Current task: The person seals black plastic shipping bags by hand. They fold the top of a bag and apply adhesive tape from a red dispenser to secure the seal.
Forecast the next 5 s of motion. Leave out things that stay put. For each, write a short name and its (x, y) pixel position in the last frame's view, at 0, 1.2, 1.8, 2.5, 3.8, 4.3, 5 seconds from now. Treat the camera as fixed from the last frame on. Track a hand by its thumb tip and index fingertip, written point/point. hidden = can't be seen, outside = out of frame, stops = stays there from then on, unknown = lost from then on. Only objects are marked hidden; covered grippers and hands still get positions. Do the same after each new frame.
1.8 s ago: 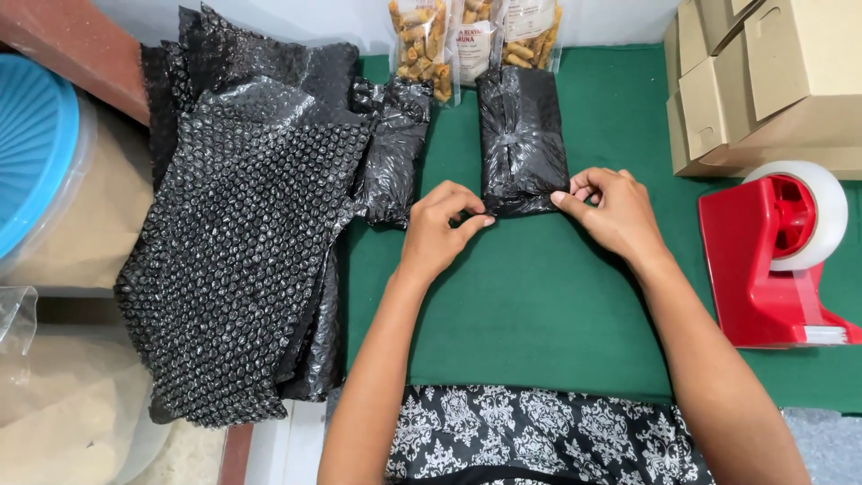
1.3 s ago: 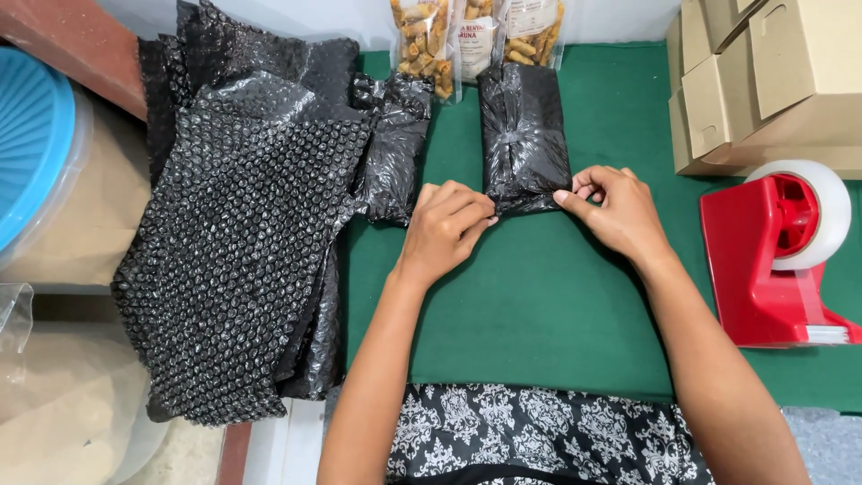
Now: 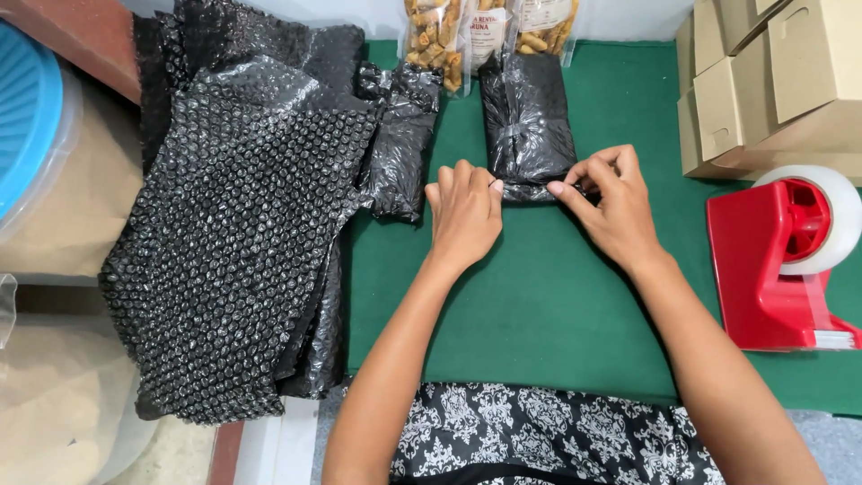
piece of clear tape: hidden hidden hidden hidden hidden (813, 294) (843, 317)
left hand: (497, 187)/(488, 195) (516, 193)/(480, 184) (520, 211)/(479, 201) (508, 212)/(545, 208) (504, 197)/(552, 199) stops
right hand: (555, 187)/(570, 179) (564, 193)/(576, 173) (570, 201)/(579, 188) (570, 196)/(575, 185) (828, 319)/(841, 306) (821, 316)/(815, 308) outside/(849, 351)

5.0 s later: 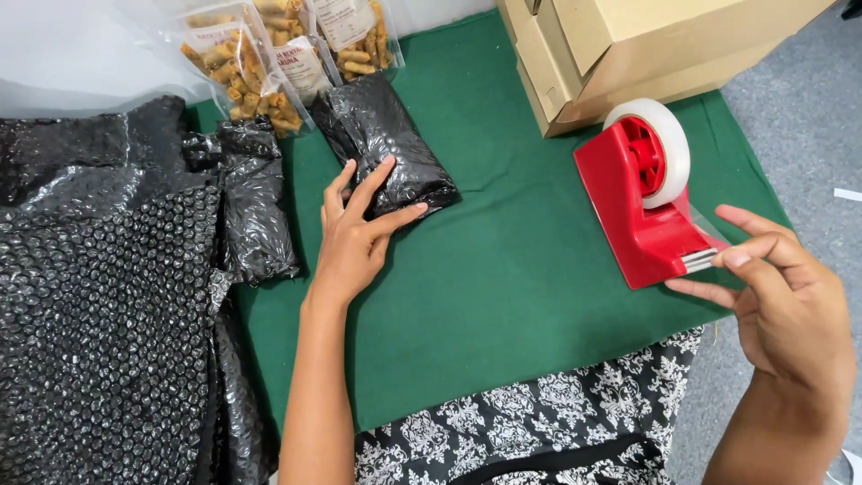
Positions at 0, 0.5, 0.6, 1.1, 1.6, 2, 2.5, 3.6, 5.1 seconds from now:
black plastic-wrapped package: (384, 147) (383, 147) (382, 146) (381, 146) (376, 152) (374, 156) (365, 158) (367, 157) (371, 153)
piece of clear tape: (708, 237) (703, 270) (703, 270) (699, 274) (579, 253) (475, 234) (402, 210) (393, 214) hidden
left hand: (373, 221)/(423, 208) (373, 222)/(422, 207) (374, 222)/(423, 208) (377, 221)/(422, 209) (391, 214)/(407, 189) (392, 213)/(398, 188) (394, 216)/(392, 181) (395, 218)/(391, 184) (394, 215)/(399, 199)
right hand: (730, 251)/(722, 268) (707, 274)/(705, 286) (701, 275)/(702, 287) (697, 277)/(703, 283) (761, 291)/(742, 275) (485, 241)/(485, 178) (407, 209)/(406, 176) (399, 210)/(398, 162) (432, 199)/(428, 146)

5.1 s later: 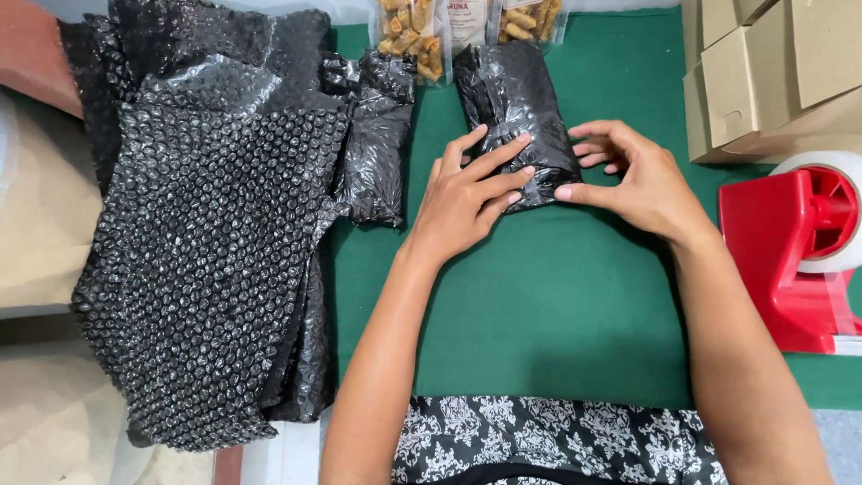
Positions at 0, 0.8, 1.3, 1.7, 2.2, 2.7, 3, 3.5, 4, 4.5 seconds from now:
left hand: (517, 194)/(528, 180) (507, 193)/(525, 178) (514, 197)/(517, 152) (504, 198)/(490, 173) (500, 193)/(484, 199) (499, 195)/(480, 196) (489, 186)/(478, 198) (498, 206)/(486, 200) (488, 190)/(475, 197) (501, 185)/(480, 187)
right hand: (562, 190)/(575, 134) (572, 167)/(577, 135) (566, 197)/(579, 127) (571, 164)/(583, 133) (570, 169)/(579, 143) (575, 197)/(579, 132) (574, 192)/(576, 144) (572, 191)/(578, 147) (572, 189)/(578, 150) (564, 179)/(580, 153)

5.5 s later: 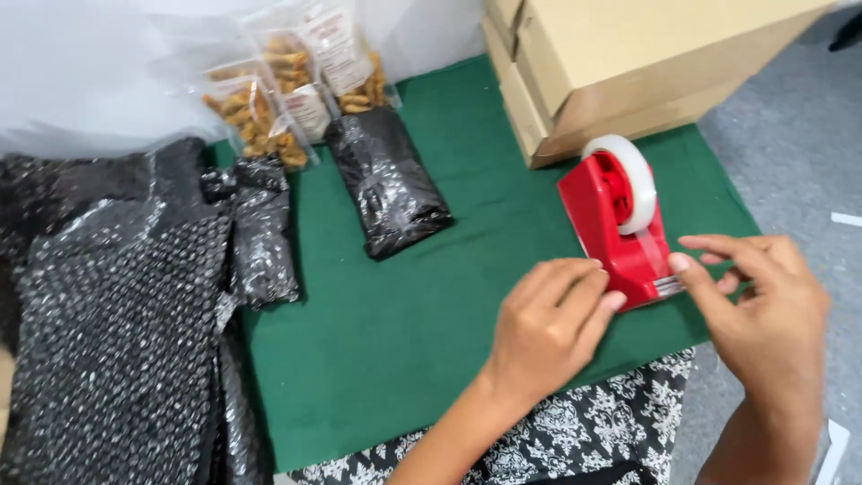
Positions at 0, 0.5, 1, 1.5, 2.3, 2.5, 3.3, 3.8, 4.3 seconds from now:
piece of clear tape: hidden (652, 255) (668, 259) (676, 295) (674, 297) (700, 290) (447, 178) (450, 206) (448, 212)
left hand: (622, 295)/(604, 275) (655, 297)/(639, 272) (648, 296)/(639, 269) (646, 297)/(638, 271) (643, 297)/(633, 274) (635, 294)/(630, 278) (433, 249)/(433, 216) (429, 244)/(433, 211) (426, 249)/(431, 220)
right hand: (678, 260)/(686, 242) (662, 274)/(658, 267) (678, 271)/(676, 274) (673, 298)/(676, 304) (674, 302)/(679, 304) (718, 293)/(717, 294) (447, 176)/(452, 165) (450, 200)/(452, 192) (449, 201)/(452, 196)

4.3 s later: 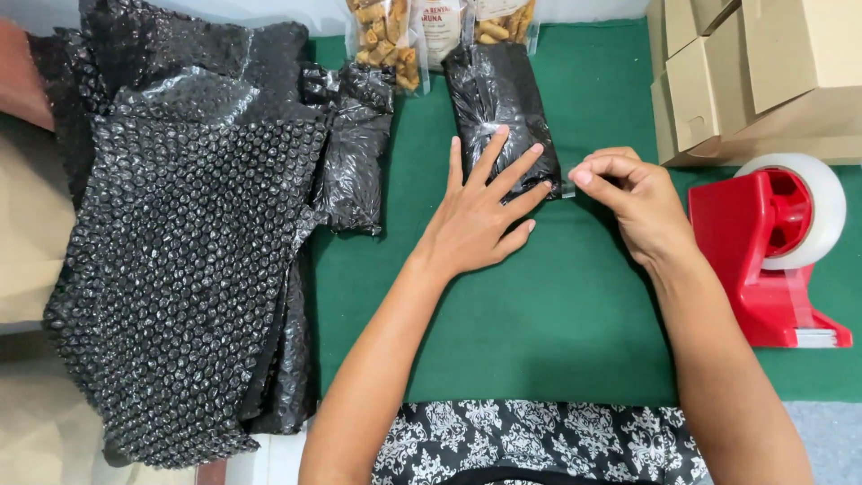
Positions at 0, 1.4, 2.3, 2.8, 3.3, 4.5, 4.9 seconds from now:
piece of clear tape: (568, 187) (559, 181) (561, 166) (557, 166) hidden hidden hidden
left hand: (533, 221)/(550, 191) (532, 223)/(563, 192) (531, 222)/(555, 176) (530, 220)/(555, 166) (508, 193)/(532, 148) (648, 307)/(648, 292) (777, 378)/(763, 310)
right hand: (576, 175)/(577, 171) (562, 182)/(573, 153) (564, 158)/(563, 149) (562, 166)/(564, 159) (561, 186)/(564, 161) (666, 291)/(659, 282) outside

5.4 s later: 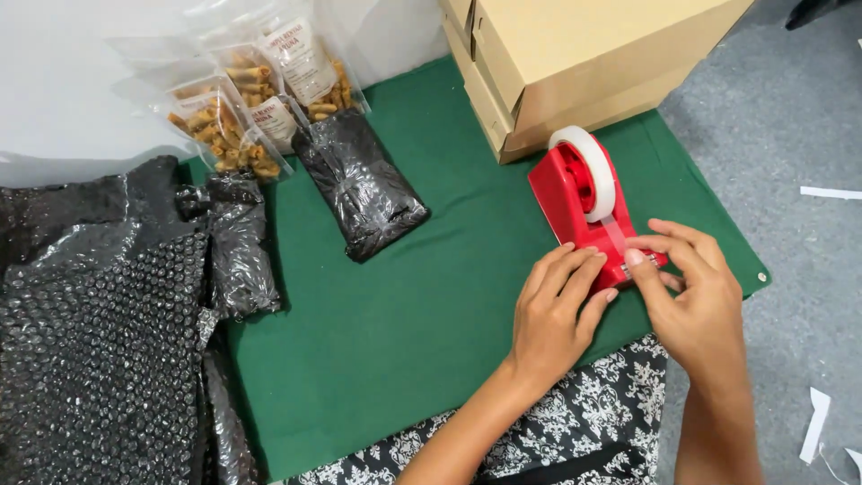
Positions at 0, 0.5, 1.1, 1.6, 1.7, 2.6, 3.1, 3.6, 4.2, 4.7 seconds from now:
piece of clear tape: hidden (619, 244) (638, 256) (638, 277) (637, 277) (636, 279) (649, 274) (532, 253) (367, 226) (363, 227)
left hand: (611, 286)/(602, 256) (609, 287)/(600, 258) (607, 285)/(599, 259) (607, 285)/(598, 260) (606, 285)/(598, 259) (603, 287)/(595, 259) (573, 295)/(584, 263) (346, 247)/(348, 239) (361, 261)/(335, 240) (350, 248)/(343, 243)
right hand: (635, 256)/(627, 245) (626, 254)/(623, 253) (654, 262)/(650, 272) (650, 277)/(643, 281) (649, 279)/(642, 283) (642, 277)/(638, 283) (660, 271)/(661, 271) (543, 254)/(542, 240) (374, 228)/(365, 182) (365, 226)/(361, 206)

